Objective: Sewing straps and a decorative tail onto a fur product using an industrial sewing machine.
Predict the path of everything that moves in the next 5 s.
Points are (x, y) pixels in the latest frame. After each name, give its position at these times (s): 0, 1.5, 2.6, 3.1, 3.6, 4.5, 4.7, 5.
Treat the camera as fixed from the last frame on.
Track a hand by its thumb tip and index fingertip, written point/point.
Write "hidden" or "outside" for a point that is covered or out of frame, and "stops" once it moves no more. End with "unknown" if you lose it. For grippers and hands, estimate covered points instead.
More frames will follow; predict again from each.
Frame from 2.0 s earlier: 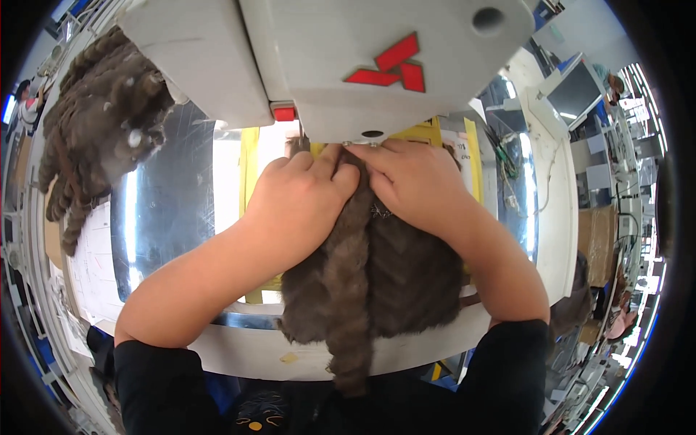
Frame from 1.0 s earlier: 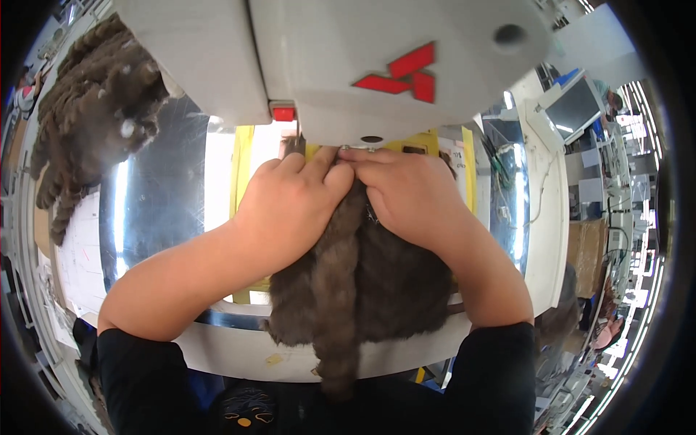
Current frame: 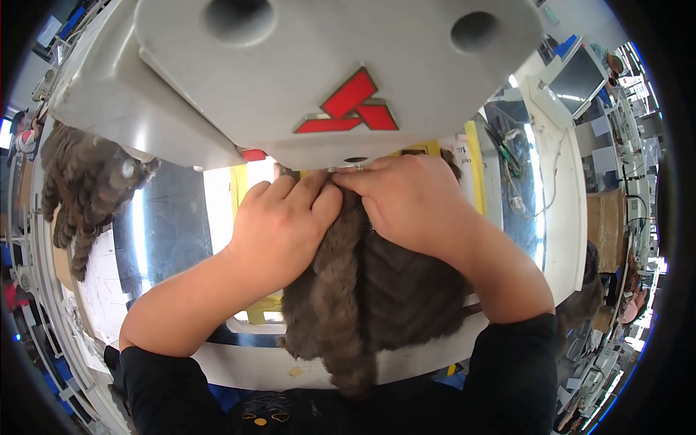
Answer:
brown fur panel with silver logo: (375, 266) (389, 264) (389, 248) (374, 244) (374, 247) (378, 261) (378, 267) (382, 270)
twisted brown fur strap: (337, 288) (356, 290) (354, 278) (342, 278) (331, 278) (326, 288) (328, 294) (330, 294)
left hand: (311, 218)/(325, 190) (329, 250)/(358, 210) (323, 215)/(348, 175) (308, 215)/(336, 175) (303, 209)/(321, 178) (300, 223)/(315, 198) (299, 231)/(315, 208) (302, 235)/(323, 209)
right hand: (368, 190)/(347, 182) (387, 187)/(366, 179) (389, 152)/(364, 146) (382, 142)/(364, 134) (376, 190)/(346, 177) (367, 202)/(347, 197) (370, 208)/(358, 209) (379, 216)/(358, 205)

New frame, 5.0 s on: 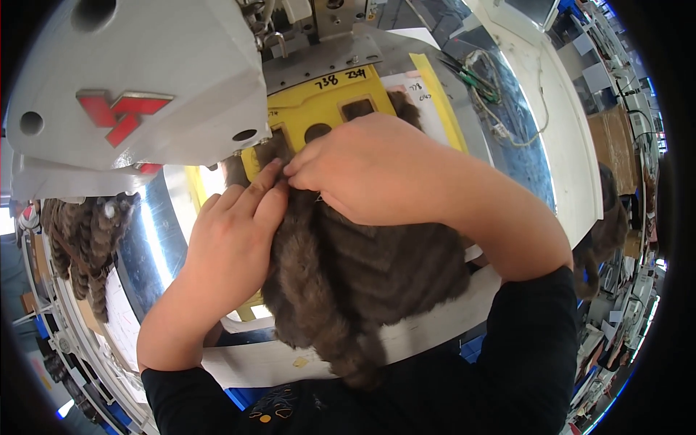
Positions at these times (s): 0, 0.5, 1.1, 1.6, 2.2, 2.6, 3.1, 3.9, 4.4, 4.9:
brown fur panel with silver logo: (348, 241) (347, 243) (360, 226) (280, 256) (269, 256) stops
twisted brown fur strap: (304, 277) (298, 281) (311, 274) (167, 318) (229, 348) (259, 308) (279, 313) (273, 311) (247, 354) (247, 327)
left hand: (262, 224)/(276, 192) (251, 227)/(266, 192) (335, 336)/(347, 319) (164, 391)/(140, 372) outside (238, 259)/(219, 225) (295, 300)/(279, 269) (335, 370)/(311, 326) (356, 386)/(353, 344) (354, 320)/(308, 298)
right hand: (336, 184)/(314, 178) (322, 182)/(302, 181) (315, 174)/(309, 170) (306, 179)/(303, 174) (236, 358)/(263, 363) (273, 344)/(286, 352) (289, 358)/(308, 358) (353, 401)/(381, 384) (416, 367)/(439, 350) (350, 375)/(302, 344)

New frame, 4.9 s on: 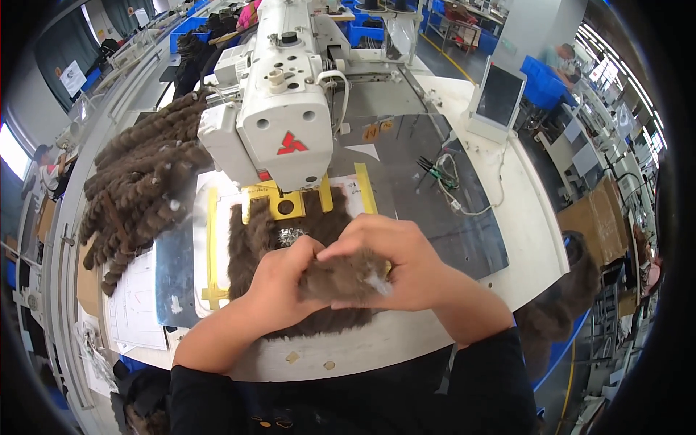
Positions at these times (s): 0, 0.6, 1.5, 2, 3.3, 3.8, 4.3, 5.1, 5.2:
brown fur panel with silver logo: (294, 245) (294, 245) (294, 245) (294, 245) (298, 267) stops
twisted brown fur strap: (285, 266) (290, 276) (294, 282) (306, 274) (303, 283) stops
left hand: (343, 294)/(321, 263) (355, 318)/(329, 264) (338, 323)/(340, 305) (347, 261)/(357, 234) (306, 231)/(309, 223) (303, 229)/(310, 218) (307, 227)/(310, 219) (303, 232)/(309, 219) (303, 231)/(310, 219)
right hand: (339, 306)/(322, 254) (359, 309)/(347, 278) (350, 311)/(344, 288) (341, 215)/(343, 209) (321, 196)/(320, 181) (327, 191)/(327, 184) (320, 190)/(321, 176) (342, 207)/(325, 208) (340, 207)/(326, 208)

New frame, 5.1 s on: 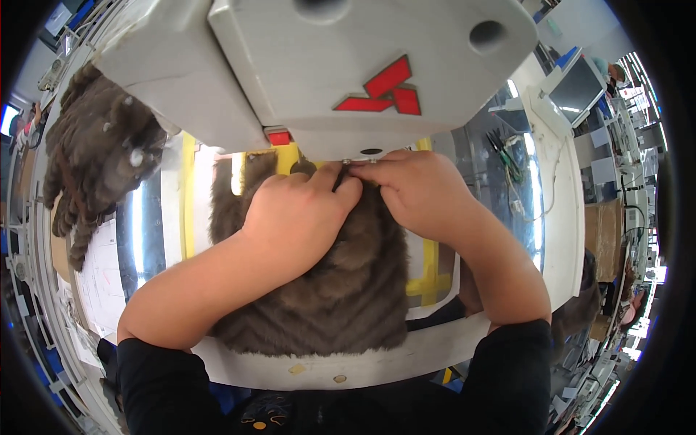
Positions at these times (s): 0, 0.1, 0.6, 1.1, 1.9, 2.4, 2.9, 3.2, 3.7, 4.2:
brown fur panel with silver logo: (315, 270) (316, 269) (321, 270) (324, 268) (314, 256) (317, 250) (310, 237) (305, 236) (305, 246) (308, 251)
twisted brown fur strap: (321, 289) (321, 289) (326, 287) (330, 284) (340, 285) (348, 271) (346, 260) (340, 259) (320, 256) (313, 264)
left hand: (326, 207)/(337, 189) (326, 206)/(338, 189) (330, 205)/(340, 190) (334, 204)/(342, 191) (340, 236)/(358, 203) (343, 222)/(355, 195) (336, 212)/(342, 188) (329, 212)/(335, 188) (315, 209)/(326, 190) (310, 204)/(323, 186)
right hand: (389, 181)/(362, 173) (387, 180)/(363, 175) (390, 178)/(366, 175) (396, 175)/(365, 167) (396, 162)/(373, 160) (401, 151)/(385, 141) (398, 139)/(385, 127) (391, 140)/(380, 128) (391, 185)/(364, 173) (383, 186)/(356, 174)

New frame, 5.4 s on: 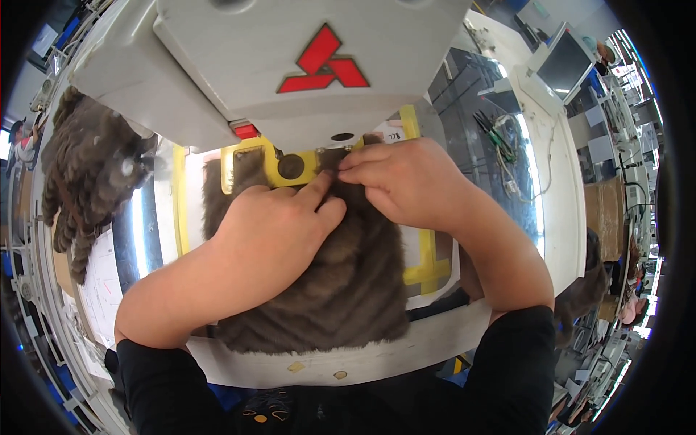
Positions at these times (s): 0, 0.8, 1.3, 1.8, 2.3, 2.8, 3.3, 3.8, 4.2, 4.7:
brown fur panel with silver logo: (313, 259) (315, 261) (375, 262) (384, 308) (480, 312) (566, 325) (566, 299) hidden hidden hidden
twisted brown fur strap: (315, 291) (292, 276) (348, 259) (345, 307) (435, 318) (552, 328) hidden hidden hidden hidden
left hand: (303, 228)/(319, 209) (285, 240)/(293, 218) (347, 286)/(334, 251) (352, 315)/(322, 312) (364, 352)/(369, 321) (369, 320)/(369, 281) (374, 302)/(369, 273) (129, 263)/(118, 255) (117, 391)/(114, 378) (126, 401)/(115, 389)
right hand: (369, 187)/(349, 178) (348, 209)/(317, 194) (395, 246)/(389, 231) (458, 226)/(448, 207) (524, 270)/(530, 246) (615, 299)/(620, 295) (546, 302)/(546, 302) (516, 236)/(516, 224) (505, 221)/(503, 210) (505, 224)/(503, 213)

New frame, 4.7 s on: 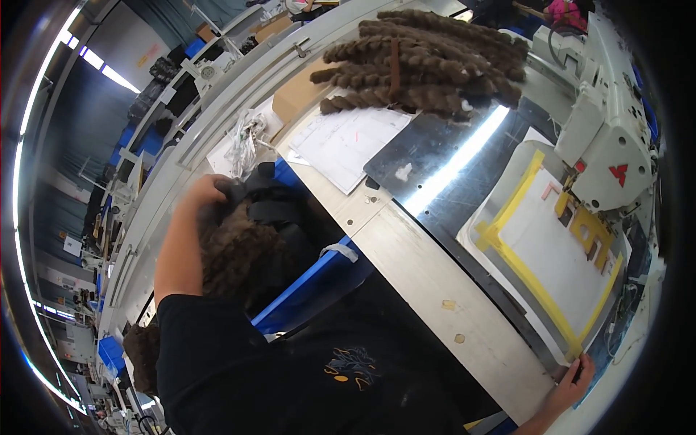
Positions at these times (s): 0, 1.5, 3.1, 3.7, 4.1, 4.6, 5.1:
brown fur panel with black straps: (237, 245) (234, 246) (497, 325) (502, 322) (516, 308) (516, 308) (509, 308)
left hand: (222, 199)/(225, 185) (202, 185)/(216, 185) (523, 250)/(535, 252) (541, 184)/(537, 172) (541, 162)/(538, 140) (530, 238)/(522, 225) (517, 234)/(526, 222)
right hand: (580, 363)/(585, 356) (574, 366)/(579, 360) (557, 292)/(560, 285) (597, 283)/(595, 295) (610, 252)/(614, 258) (578, 298)/(588, 289) (565, 308)/(582, 295)

